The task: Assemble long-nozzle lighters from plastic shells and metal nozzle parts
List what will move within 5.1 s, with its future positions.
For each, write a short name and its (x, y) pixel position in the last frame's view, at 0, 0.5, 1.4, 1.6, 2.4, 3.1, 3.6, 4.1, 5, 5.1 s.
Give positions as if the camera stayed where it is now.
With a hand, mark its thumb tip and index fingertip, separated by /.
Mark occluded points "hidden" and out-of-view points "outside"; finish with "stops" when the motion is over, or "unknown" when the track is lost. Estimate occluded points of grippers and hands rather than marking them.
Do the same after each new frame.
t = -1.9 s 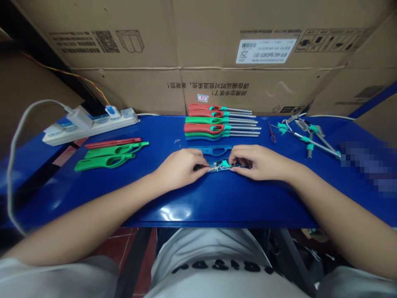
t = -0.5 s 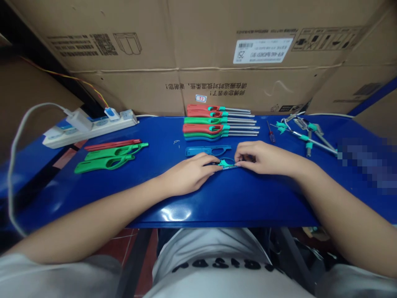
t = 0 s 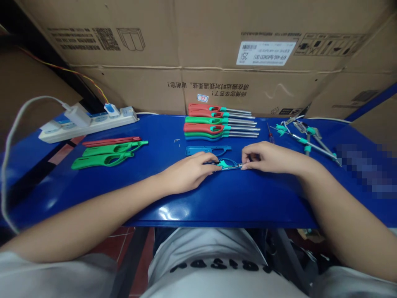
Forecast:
blue long-nozzle lighter body: (225, 166) (226, 167) (226, 169) (226, 169) (227, 170) (225, 170) (224, 167) (223, 155) stops
blue plastic shell half: (208, 150) (208, 151) (221, 157) (220, 156) (222, 166) (222, 167) (219, 164) (218, 154) stops
left hand: (213, 172)/(223, 170) (214, 173)/(224, 172) (214, 168)/(218, 153) (213, 167)/(217, 152) (214, 175)/(214, 165) (213, 178)/(213, 167) (209, 171)/(207, 166) (210, 160)/(204, 157) (214, 160)/(213, 153) (213, 163)/(213, 156)
right hand: (241, 167)/(246, 167) (230, 155)/(220, 155) (235, 151)/(233, 149) (235, 151)/(231, 146) (234, 172)/(232, 163) (234, 173)/(232, 163) (234, 171)/(228, 165) (235, 160)/(231, 156) (233, 155)/(225, 150) (233, 155)/(225, 152)

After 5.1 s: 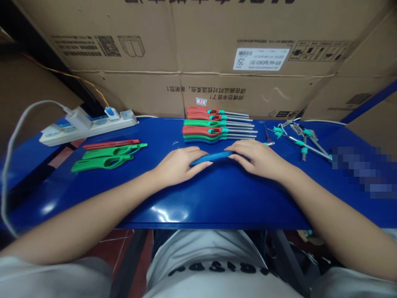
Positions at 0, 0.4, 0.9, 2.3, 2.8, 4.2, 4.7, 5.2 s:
blue long-nozzle lighter body: (220, 156) (221, 159) (220, 150) (220, 162) (220, 164) (227, 166) (224, 172) (234, 172)
small red-handled screwdriver: (269, 137) (269, 137) (269, 137) (269, 137) (269, 137) (297, 111) (198, 142) (218, 131)
left hand: (211, 165)/(211, 158) (211, 167)/(211, 158) (205, 157)/(203, 152) (208, 168)/(209, 162) (208, 168)/(210, 164) (209, 177)/(218, 166) (215, 183)/(220, 172) (213, 184)/(222, 179)
right hand: (230, 157)/(223, 154) (228, 160)/(226, 159) (243, 150)/(244, 147) (229, 163)/(232, 165) (229, 164)/(230, 167) (287, 107)/(280, 106) (193, 143)/(193, 142) (220, 124)/(220, 128)

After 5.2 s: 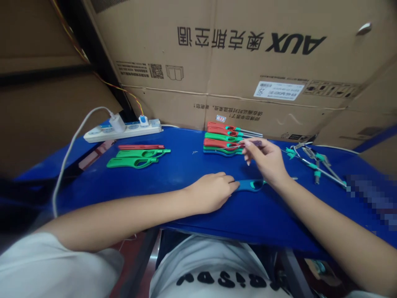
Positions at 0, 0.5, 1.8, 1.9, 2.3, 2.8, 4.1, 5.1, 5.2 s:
small red-handled screwdriver: (244, 147) (256, 154) (258, 159) (258, 160) (260, 157) (260, 163) (243, 165) stops
left hand: (230, 194)/(237, 190) (235, 174)/(233, 166) (235, 177)/(234, 178) (235, 177)/(234, 178) (235, 175)/(232, 175) (237, 180)/(234, 179) (233, 191)/(234, 184) stops
right hand: (245, 141)/(242, 144) (263, 144)/(261, 150) (262, 146)/(260, 156) (262, 146)/(260, 157) (264, 148)/(260, 155) (257, 159)/(263, 146) (245, 169)/(241, 148) (245, 166)/(237, 152) (242, 166)/(240, 155)

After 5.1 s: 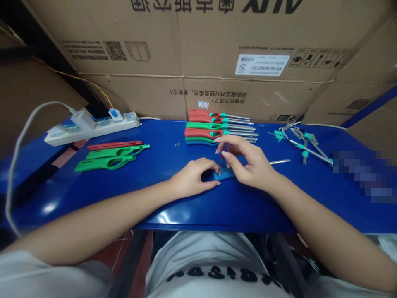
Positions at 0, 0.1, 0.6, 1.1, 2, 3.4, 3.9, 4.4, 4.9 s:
small red-handled screwdriver: (223, 155) (225, 154) (232, 156) (226, 156) (224, 160) (222, 160) (223, 165) (224, 169) (224, 165)
right hand: (225, 156)/(214, 141) (222, 156)/(219, 144) (221, 157)/(221, 147) (223, 160)/(214, 147) (232, 155)/(214, 146) (229, 155)/(211, 145) (224, 161)/(214, 154) (220, 165)/(216, 157) (223, 158)/(216, 160)

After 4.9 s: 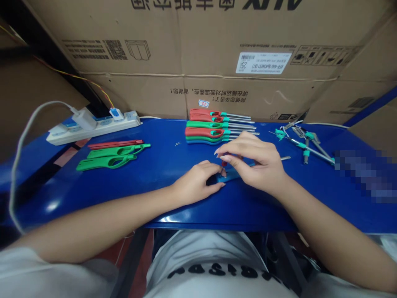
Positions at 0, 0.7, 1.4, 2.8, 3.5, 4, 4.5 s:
blue long-nozzle lighter body: (231, 174) (229, 175) (229, 174) (223, 178) (224, 176) (225, 175) (226, 173)
right hand: (224, 156)/(216, 159) (225, 159)/(209, 155) (226, 158)/(213, 158) (222, 160)/(214, 162) (227, 157)/(217, 161) (227, 156)/(212, 156) (216, 169)/(209, 162)

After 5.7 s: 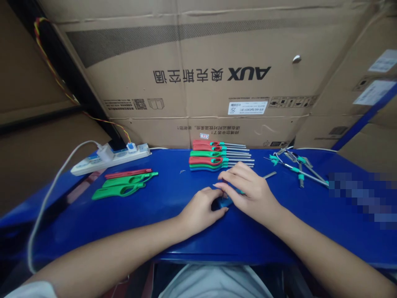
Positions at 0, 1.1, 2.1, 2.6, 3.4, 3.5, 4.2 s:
blue long-nozzle lighter body: (227, 199) (228, 202) (237, 199) (227, 182) (220, 125) (219, 127) (215, 139)
small red-handled screwdriver: hidden (225, 189) (267, 166) stops
left hand: (226, 209)/(227, 201) (225, 209)/(225, 204) (214, 200)/(219, 192) (204, 181)/(211, 173) (201, 127)/(197, 122) (201, 131)/(196, 126) (198, 142)/(194, 137)
right hand: (220, 184)/(217, 183) (225, 181)/(218, 184) (268, 172)/(262, 167) (272, 202)/(273, 199) (252, 127)/(255, 129) (252, 128)/(254, 132) (244, 140)/(245, 144)

